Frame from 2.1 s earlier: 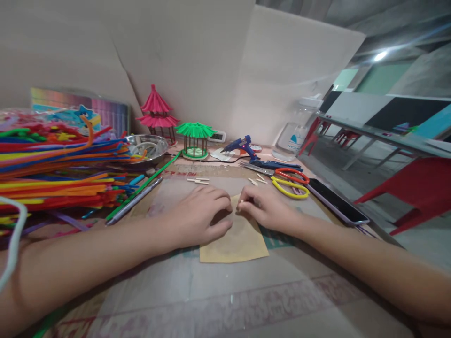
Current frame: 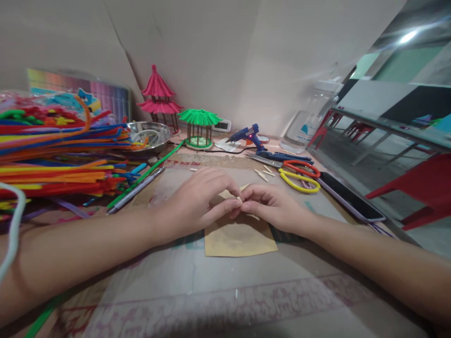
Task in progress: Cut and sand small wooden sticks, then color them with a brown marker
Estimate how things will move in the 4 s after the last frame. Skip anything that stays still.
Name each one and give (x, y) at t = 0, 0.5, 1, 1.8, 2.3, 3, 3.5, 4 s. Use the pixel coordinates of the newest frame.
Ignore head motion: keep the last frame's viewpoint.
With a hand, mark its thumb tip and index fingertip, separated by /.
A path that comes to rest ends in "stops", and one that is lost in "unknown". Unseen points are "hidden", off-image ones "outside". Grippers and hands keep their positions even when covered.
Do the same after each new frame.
short wooden stick: (240, 199) (240, 200) (241, 195) (239, 194) hidden hidden (248, 195) (245, 197)
left hand: (240, 201)/(236, 201) (239, 202)/(238, 202) (243, 198)/(237, 209) (241, 198)/(241, 207) (226, 209)/(233, 202) (227, 209)/(234, 202) (231, 211)/(236, 203) (233, 215)/(238, 204)
right hand: (237, 207)/(237, 210) (235, 209)/(235, 218) (236, 207)/(235, 221) (244, 197)/(235, 200) (239, 197)/(240, 200) (246, 194)/(246, 200) (247, 193)/(250, 199) (245, 197)/(249, 202)

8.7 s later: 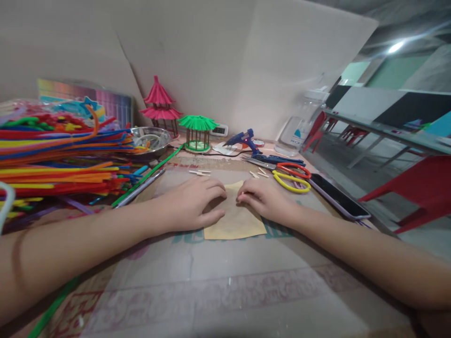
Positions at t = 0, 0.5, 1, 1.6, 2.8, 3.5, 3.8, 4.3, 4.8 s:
left hand: (223, 211)/(226, 202) (229, 224)/(222, 206) (227, 223)/(221, 207) (227, 223)/(221, 208) (225, 223)/(220, 208) (224, 221)/(219, 208) (225, 201)/(225, 198) (233, 203)/(228, 206) (191, 170)/(199, 169)
right hand: (238, 195)/(239, 202) (239, 193)/(240, 198) (237, 196)/(238, 203) (237, 198)/(239, 205) (233, 200)/(237, 208) (232, 197)/(234, 205) (237, 192)/(240, 190) (232, 203)/(233, 202) (261, 166)/(260, 171)

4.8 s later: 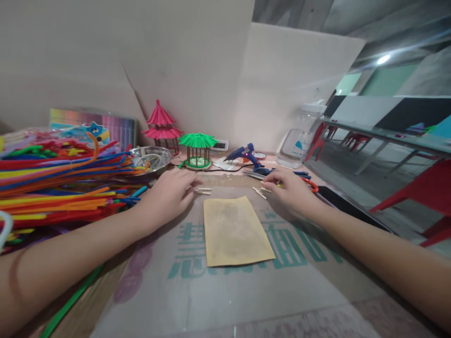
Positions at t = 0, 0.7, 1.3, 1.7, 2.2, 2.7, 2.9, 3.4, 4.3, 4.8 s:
short wooden stick: (266, 190) (240, 208) (238, 218) (244, 220) (246, 223) (244, 214) (245, 215) (241, 220) (229, 205) (223, 198)
left hand: (192, 188)/(200, 187) (200, 193)/(198, 198) (233, 226)/(228, 237) (236, 228)/(237, 217) (231, 222)/(227, 227) (225, 217)/(225, 225) (230, 223)/(227, 222) (236, 229)/(234, 228) (237, 247)/(245, 242) (221, 203)/(227, 202)
right hand: (265, 181)/(264, 186) (244, 212)/(240, 210) (238, 225)/(225, 229) (238, 222)/(241, 231) (235, 228)/(233, 224) (242, 209)/(237, 217) (242, 208)/(242, 216) (240, 210)/(237, 221) (235, 228)/(233, 244) (283, 186)/(276, 177)

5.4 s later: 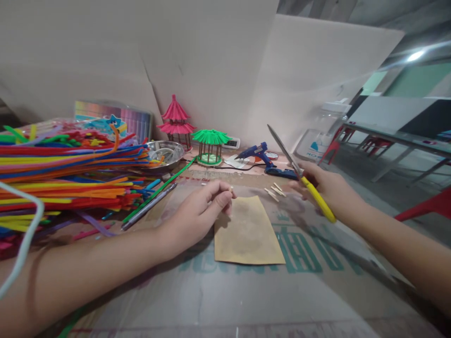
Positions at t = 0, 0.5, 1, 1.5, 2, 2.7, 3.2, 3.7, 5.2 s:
yellow and orange scissors: (301, 177) (274, 209) (275, 213) (275, 216) (279, 212) (276, 214) (276, 215) (279, 211) (279, 208)
short wooden stick: (231, 189) hidden hidden hidden (237, 199) (239, 200) hidden hidden (237, 196)
left hand: (231, 192)/(230, 206) (229, 197)/(230, 212) (228, 203)/(231, 217) (231, 202)/(230, 220) (234, 199)/(232, 219) (228, 202)/(232, 215) (228, 205)/(233, 216) (229, 202)/(237, 206) (235, 200)/(234, 208)
right hand: (287, 185)/(285, 171) (257, 226)/(262, 202) (256, 229)/(263, 207) (257, 234)/(263, 211) (260, 225)/(270, 210) (257, 233)/(264, 206) (258, 235)/(267, 212) (260, 225)/(266, 202) (260, 218)/(266, 199)

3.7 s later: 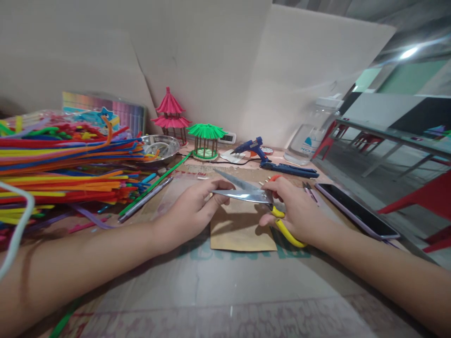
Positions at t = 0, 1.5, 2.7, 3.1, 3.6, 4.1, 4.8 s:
left hand: (224, 194)/(231, 198) (229, 192)/(229, 200) (224, 196)/(225, 210) (221, 195)/(226, 205) (226, 195)/(226, 212) (222, 196)/(225, 208) (226, 195)/(226, 212)
right hand: (253, 216)/(260, 195) (254, 210)/(260, 192) (251, 226)/(261, 206) (252, 223)/(258, 198) (251, 226)/(261, 204) (251, 224)/(257, 198) (251, 228)/(261, 207)

